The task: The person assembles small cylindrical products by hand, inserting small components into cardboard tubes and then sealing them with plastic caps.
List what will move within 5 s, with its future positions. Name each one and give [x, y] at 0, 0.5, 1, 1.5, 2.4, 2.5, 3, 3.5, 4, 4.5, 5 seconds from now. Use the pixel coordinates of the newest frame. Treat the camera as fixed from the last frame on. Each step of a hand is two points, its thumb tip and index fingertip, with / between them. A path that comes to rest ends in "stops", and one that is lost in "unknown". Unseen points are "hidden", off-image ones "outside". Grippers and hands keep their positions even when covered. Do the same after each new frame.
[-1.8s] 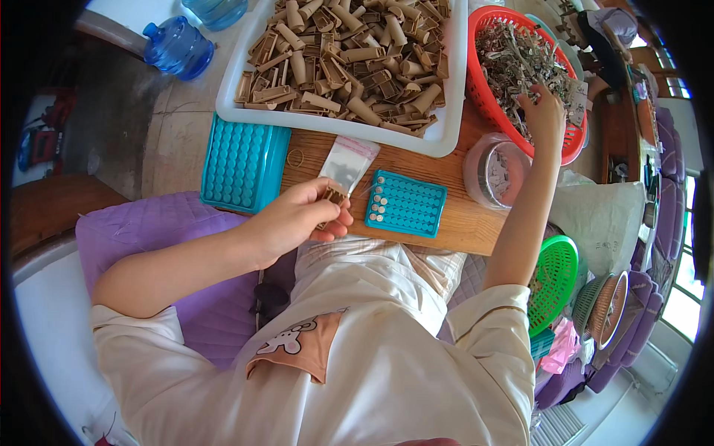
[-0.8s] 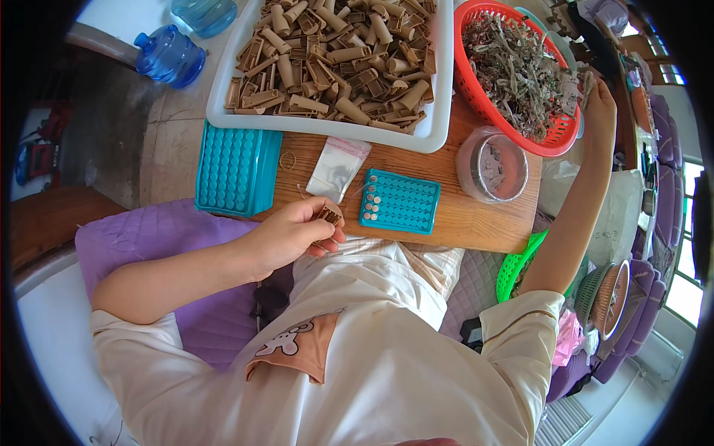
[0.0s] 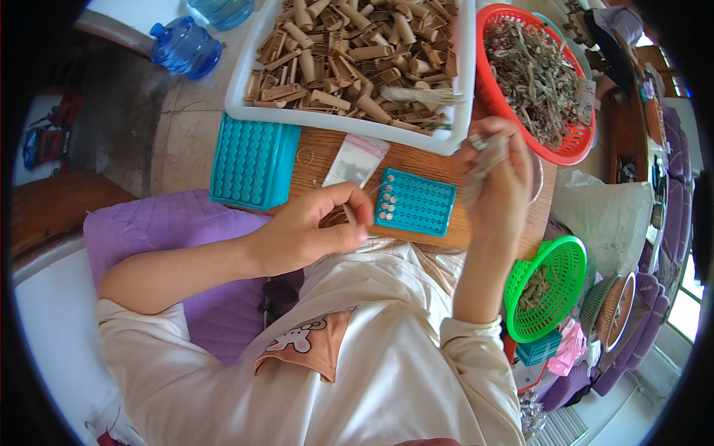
brown plastic half shell: [344, 214] [327, 196] hidden hidden hidden hidden [353, 193] [336, 207] [327, 189] [363, 177] [375, 194]
LED module with bundled wire: [483, 156] [363, 175] [371, 182] [386, 213] [460, 177] [459, 174] [425, 188] [379, 201] [381, 200] [399, 186] [386, 197]
LED module with bundled wire: hidden hidden [342, 166] [322, 135] [336, 166] [330, 162] [309, 147] stops
LED module with bundled wire: hidden hidden [377, 157] [373, 168] [348, 149] [346, 147] [337, 141] stops
left hand: [364, 238]/[369, 224] [368, 208]/[353, 195] [348, 173]/[350, 196] [324, 140]/[335, 169] [339, 163]/[345, 183] [336, 159]/[340, 180] [390, 209]/[383, 184] [377, 223]/[365, 201] [374, 206]/[363, 172] [369, 187]/[384, 159] [380, 220]/[381, 169]
right hand: [497, 133]/[484, 123] [366, 175]/[375, 158] [374, 191]/[387, 178] [397, 212]/[404, 199] [473, 176]/[469, 157] [472, 177]/[466, 153] [422, 195]/[422, 166] [377, 202]/[390, 185] [381, 206]/[393, 201] [394, 196]/[408, 193] [384, 205]/[400, 201]

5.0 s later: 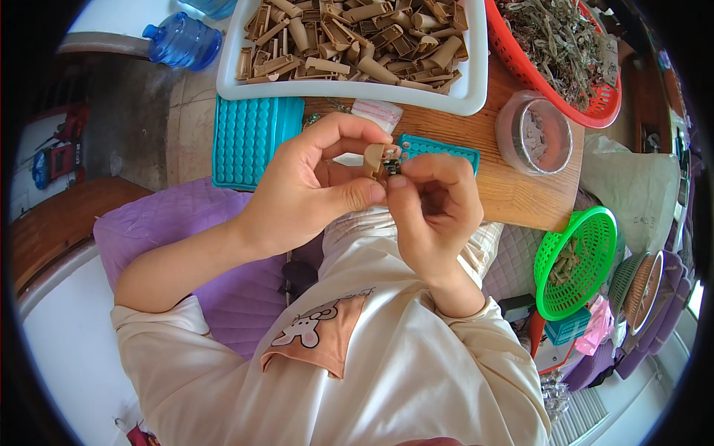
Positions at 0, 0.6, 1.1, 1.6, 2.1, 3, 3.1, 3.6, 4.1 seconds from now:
brown plastic half shell: [378, 162] [374, 161] [345, 123] [344, 124] [366, 144] [365, 152] [365, 154] [359, 170] [368, 190]
LED module with bundled wire: [393, 165] [386, 171] [348, 119] [345, 119] [364, 144] [366, 152] [367, 156] [360, 164] [371, 182]
left hand: [385, 192]/[384, 133] [378, 190]/[379, 136] [345, 122]/[356, 85] [338, 117]/[352, 87] [363, 150]/[380, 120] [363, 156]/[377, 136] [365, 166]/[379, 141] [361, 157]/[372, 144] [372, 183]/[385, 166]
right hand: [392, 174]/[409, 168] [387, 183]/[399, 174] [361, 163]/[387, 118] [359, 159]/[370, 123] [363, 177]/[370, 134] [359, 172]/[360, 137] [356, 169]/[360, 135] [428, 159]/[429, 147] [418, 171]/[421, 166]

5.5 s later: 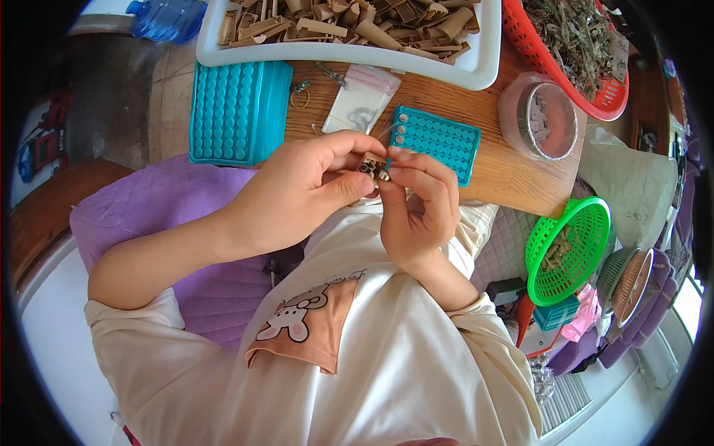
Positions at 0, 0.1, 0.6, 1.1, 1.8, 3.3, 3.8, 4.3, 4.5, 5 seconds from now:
brown plastic half shell: [369, 169] [369, 168] [347, 156] [360, 173] [380, 178] [371, 180] [358, 144] [370, 115] [381, 112] [378, 106]
brown plastic half shell cover: hidden hidden hidden hidden hidden hidden [450, 42] [489, 105] [426, 124] [406, 123]
LED module with bundled wire: [367, 168] [366, 167] [352, 146] [366, 164] [378, 181] [371, 179] [360, 135] [375, 120] [386, 123] [387, 123]
silver button batteries: [383, 175] [377, 176] [353, 146] [364, 161] [379, 181] hidden [362, 132] [376, 117] hidden hidden
silver button battery: hidden hidden [403, 164] [404, 164] [394, 183] hidden [362, 140] [375, 124] hidden hidden
left hand: [370, 180]/[382, 157] [367, 180]/[380, 157] [351, 149]/[372, 147] [366, 167]/[379, 159] [379, 198]/[390, 160] [370, 191]/[385, 178] [350, 128]/[375, 114] [374, 130]/[381, 80] [382, 139]/[390, 81] [380, 138]/[388, 76]
right hand: [377, 174]/[393, 171] [374, 176]/[389, 170] [418, 164]/[421, 148] [409, 167]/[411, 163] [388, 181]/[406, 178] outside [472, 48]/[472, 33] [478, 122]/[487, 109] [406, 154]/[417, 120] [376, 156]/[384, 122]

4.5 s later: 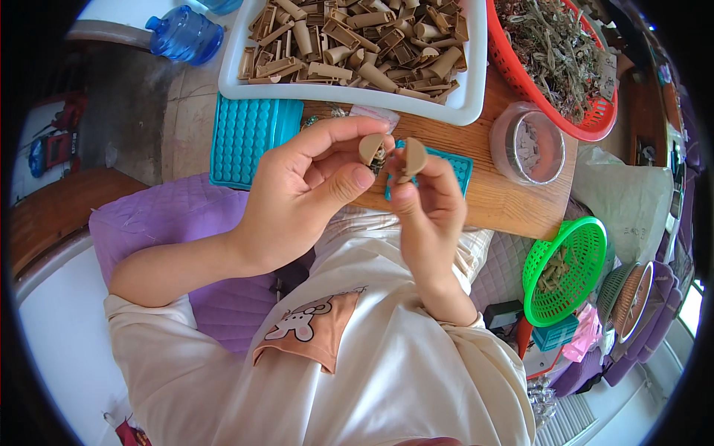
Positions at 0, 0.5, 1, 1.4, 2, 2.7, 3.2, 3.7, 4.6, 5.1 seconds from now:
brown plastic half shell: [373, 152] [370, 148] [375, 184] [363, 172] [357, 167] [358, 181] [365, 176] [368, 188] [359, 176] [355, 177]
brown plastic half shell cover: [413, 159] [396, 159] [376, 200] [366, 182] [359, 169] [361, 183] [367, 177] [370, 189] [361, 177] [357, 178]
small white plastic tab: hidden hidden hidden hidden hidden [551, 133] [536, 138] [494, 143] [376, 165] [374, 159]
left hand: [373, 174]/[381, 125] [371, 174]/[379, 121] [388, 223]/[384, 165] [378, 215]/[380, 166] [354, 167]/[370, 158] [361, 173]/[368, 155] [360, 159]/[373, 157] [366, 167]/[377, 173] [365, 162]/[367, 162] [362, 162]/[364, 164]
right hand: [396, 185]/[406, 156] [371, 187]/[378, 158] [319, 205]/[325, 192] [339, 205]/[345, 186] [519, 132]/[519, 126] [557, 137]/[552, 137] [543, 146]/[541, 144] [412, 180]/[420, 172] [386, 171]/[390, 164] [372, 181]/[385, 166]

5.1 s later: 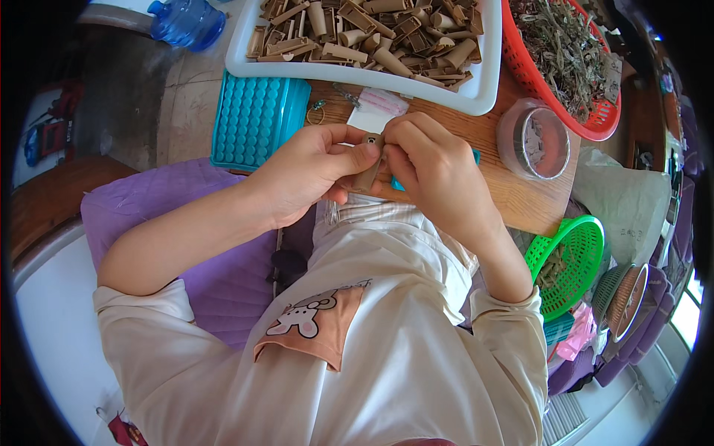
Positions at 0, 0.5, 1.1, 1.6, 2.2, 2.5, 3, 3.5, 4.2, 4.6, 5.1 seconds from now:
brown plastic half shell: [367, 161] [370, 153] [362, 156] [559, 227] hidden hidden hidden hidden hidden hidden hidden
brown plastic half shell cover: [369, 162] [373, 154] [364, 157] [561, 228] hidden hidden hidden hidden hidden hidden hidden
brown plastic half shell: hidden hidden hidden hidden hidden hidden [407, 25] [446, 77] [432, 110] [429, 126] [445, 132]
LED module with bundled wire: [318, 105] [318, 105] [318, 105] [318, 105] [318, 105] [318, 105] hidden hidden [344, 125] [360, 134] [398, 157]
left hand: [377, 145]/[376, 149] [372, 131]/[381, 144] [369, 134]/[379, 146] [360, 149]/[359, 141] [357, 180]/[363, 163] [314, 141]/[326, 116] [320, 145]/[332, 117] [319, 142]/[334, 114] [332, 148]/[345, 130] [342, 158]/[351, 146] [394, 165]/[400, 153]
right hand: [385, 165]/[400, 150] [396, 142]/[399, 135] [384, 145]/[386, 134] [555, 240]/[568, 236] [519, 126]/[525, 121] [439, 41]/[445, 31] [421, 25]/[423, 12] [464, 83]/[469, 74] [455, 119]/[453, 112] [454, 126]/[446, 115] [473, 136]/[464, 129]

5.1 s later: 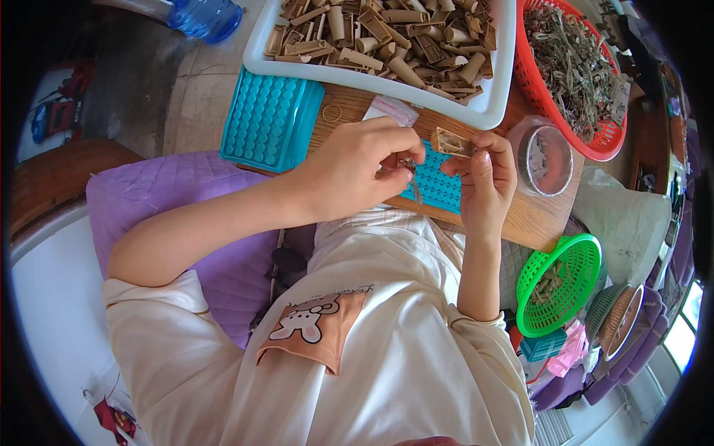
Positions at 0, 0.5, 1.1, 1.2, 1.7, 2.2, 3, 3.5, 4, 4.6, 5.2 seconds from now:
brown plastic half shell: [453, 144] [429, 132] [413, 94] [408, 94] [393, 98] [399, 108] [402, 111] [394, 111] [389, 94] [396, 117] [396, 145]
LED module with bundled wire: [408, 166] [384, 127] [386, 96] [384, 94] [377, 85] [393, 103] [389, 108] [385, 106] [388, 96] [401, 114] [389, 126]
left hand: [402, 172]/[408, 161] [398, 151]/[401, 130] [385, 109]/[376, 76] [383, 104]/[374, 72] [378, 97]/[369, 63] [395, 98]/[413, 74] [399, 104]/[415, 88] [396, 102]/[413, 92] [387, 94]/[400, 66] [389, 104]/[406, 98] [404, 145]/[416, 125]
right hand: [480, 150]/[471, 142] [438, 153]/[456, 139] [423, 124]/[441, 121] [417, 124]/[433, 122] [387, 131]/[410, 132] [393, 143]/[412, 142] [389, 144]/[408, 130] [381, 143]/[423, 112] [396, 132]/[409, 122] [396, 148]/[425, 92] [430, 163]/[435, 143]

